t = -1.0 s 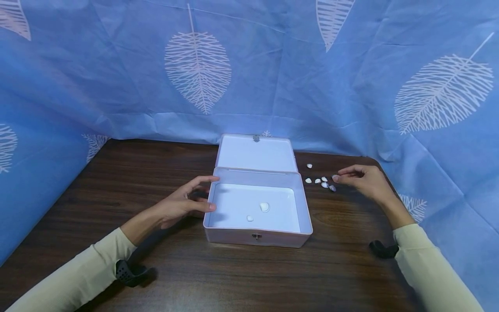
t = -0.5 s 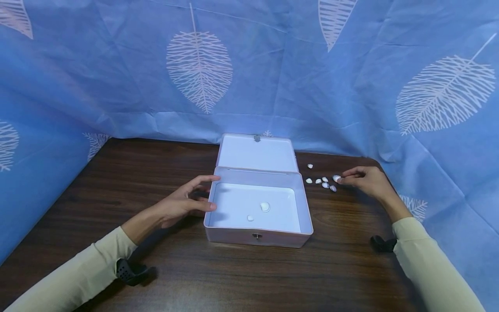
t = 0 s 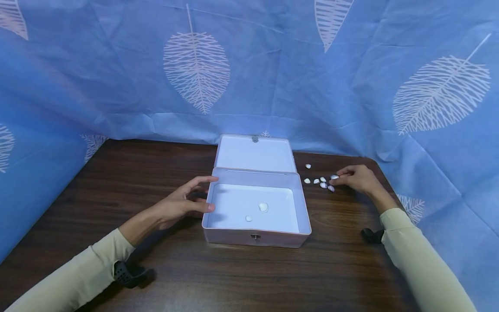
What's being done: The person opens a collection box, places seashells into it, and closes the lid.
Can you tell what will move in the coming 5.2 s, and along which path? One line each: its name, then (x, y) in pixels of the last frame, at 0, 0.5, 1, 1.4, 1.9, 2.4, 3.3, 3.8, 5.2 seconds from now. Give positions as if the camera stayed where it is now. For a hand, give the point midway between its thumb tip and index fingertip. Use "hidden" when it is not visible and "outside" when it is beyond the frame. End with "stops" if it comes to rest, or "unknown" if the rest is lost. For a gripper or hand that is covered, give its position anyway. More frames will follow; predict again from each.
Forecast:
large white seashell: (334, 177) (334, 177) (334, 178) (334, 177) (332, 175) (327, 176) (310, 174) (301, 173) (262, 207)
right hand: (340, 179) (339, 179) (339, 180) (339, 179) (337, 177) (332, 178) (314, 176) (305, 174) (283, 183)

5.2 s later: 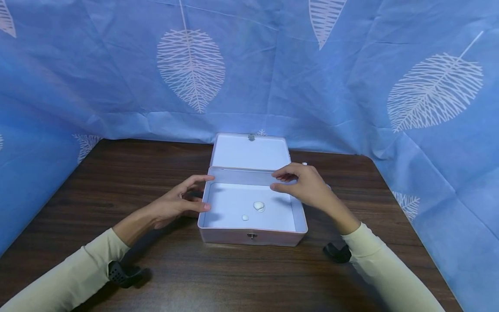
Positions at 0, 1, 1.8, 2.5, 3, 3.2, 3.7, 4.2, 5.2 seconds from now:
purple-tinted seashell: (327, 187) (327, 187) (327, 186) (328, 184) (326, 179) (319, 175) (301, 173) (282, 175) (251, 200)
right hand: (279, 182) (324, 173) (332, 185) (332, 185) (330, 179) (325, 176) (306, 174) (288, 177) (264, 187)

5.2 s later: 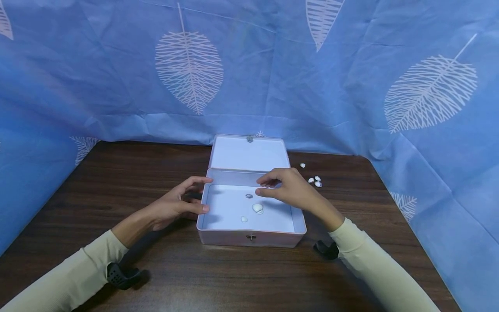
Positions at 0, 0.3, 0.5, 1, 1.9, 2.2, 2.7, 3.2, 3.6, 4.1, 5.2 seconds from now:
right hand: (263, 188) (268, 188) (275, 186) (297, 180) (327, 177) (329, 181) (325, 186) (325, 186) (325, 186) (325, 186) (320, 180)

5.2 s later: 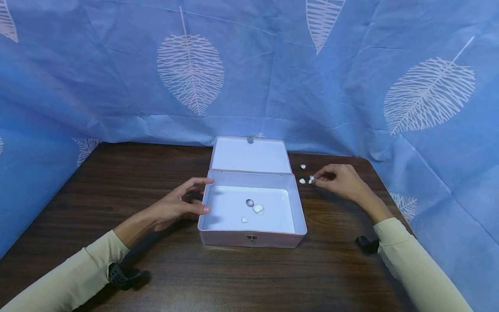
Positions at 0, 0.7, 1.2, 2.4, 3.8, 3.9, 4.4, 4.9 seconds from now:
dark-rimmed white seashell: (312, 178) (291, 173) (271, 180) (273, 206) stops
right hand: (320, 180) (298, 176) (279, 182) (297, 174) (324, 180) stops

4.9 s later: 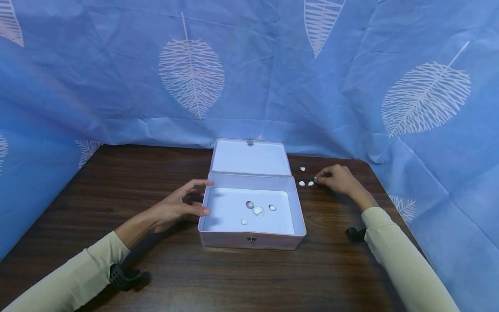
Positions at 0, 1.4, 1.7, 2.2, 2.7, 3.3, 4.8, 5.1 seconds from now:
small white seashell: (315, 179) (290, 174) (277, 179) (268, 212) stops
right hand: (322, 179) (296, 174) (284, 180) (273, 187) (288, 180) (317, 171) (318, 185) (318, 183)

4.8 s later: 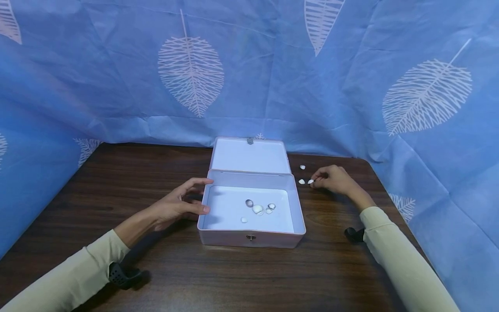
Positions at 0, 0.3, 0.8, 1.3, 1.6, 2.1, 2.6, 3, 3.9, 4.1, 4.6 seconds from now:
white seashell with yellow spot: (310, 181) (310, 181) (309, 174) (300, 172) (287, 176) (270, 186) (276, 200) stops
right hand: (318, 183) (318, 182) (316, 176) (306, 174) (293, 178) (278, 188) (283, 186) (298, 173) (309, 180) stops

